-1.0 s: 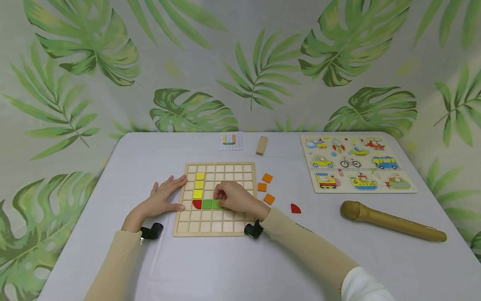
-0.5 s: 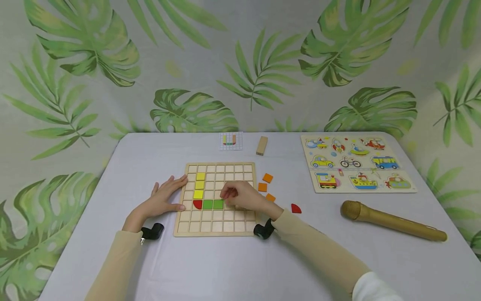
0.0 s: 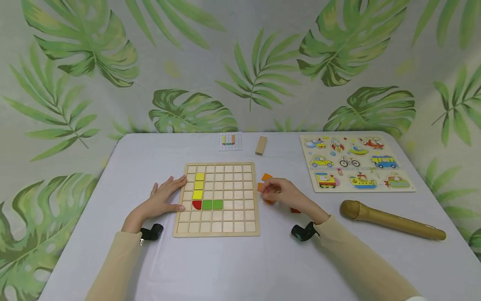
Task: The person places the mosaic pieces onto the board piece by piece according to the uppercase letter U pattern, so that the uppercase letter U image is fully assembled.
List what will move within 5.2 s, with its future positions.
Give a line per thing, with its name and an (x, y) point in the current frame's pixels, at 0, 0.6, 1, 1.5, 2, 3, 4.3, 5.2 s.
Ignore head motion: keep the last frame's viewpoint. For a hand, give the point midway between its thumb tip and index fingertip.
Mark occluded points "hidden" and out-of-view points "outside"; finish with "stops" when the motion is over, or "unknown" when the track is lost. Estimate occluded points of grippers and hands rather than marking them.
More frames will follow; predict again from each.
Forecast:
red quarter-circle tile: (295, 211) (295, 211) (295, 211) (294, 207) (293, 208) (238, 204) (227, 205) (228, 204)
right hand: (264, 194) (289, 196) (293, 202) (292, 207) (291, 210) (244, 200) (231, 202) (239, 192)

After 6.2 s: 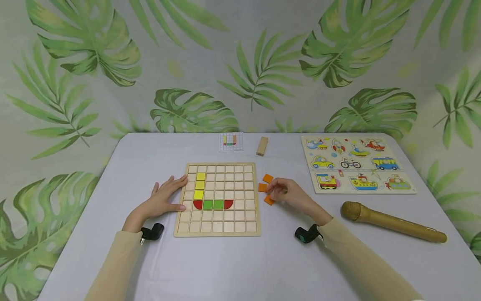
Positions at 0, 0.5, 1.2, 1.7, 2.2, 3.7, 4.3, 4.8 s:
orange square tile: (269, 201) (269, 200) (271, 199) (256, 196) (240, 192) (229, 194) stops
right hand: (271, 193) (273, 198) (273, 198) (258, 193) (243, 188) (236, 187) (264, 177) (266, 182)

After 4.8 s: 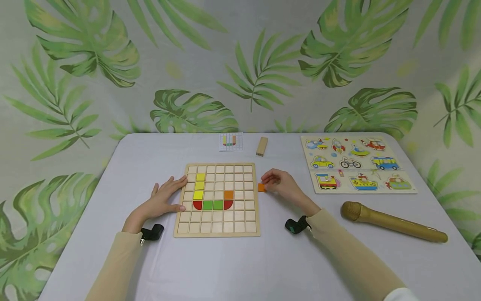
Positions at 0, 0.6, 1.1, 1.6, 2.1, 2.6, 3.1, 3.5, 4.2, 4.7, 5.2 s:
orange square tile: (262, 188) (264, 189) (262, 189) (247, 184) (231, 184) stops
right hand: (266, 183) (267, 189) (265, 185) (249, 180) (234, 180) (231, 182) (234, 179) (252, 171) (274, 170) (271, 175) (270, 178)

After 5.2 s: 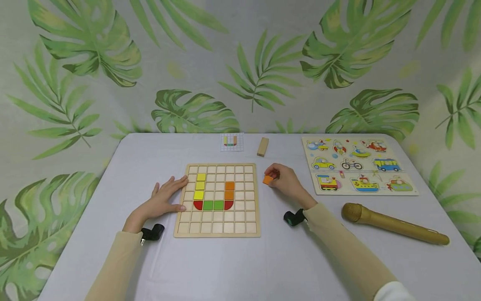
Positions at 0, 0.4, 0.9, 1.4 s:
orange square tile: (268, 179) (264, 179) (243, 177) hidden
right hand: (271, 179) (267, 177) (247, 174) unknown

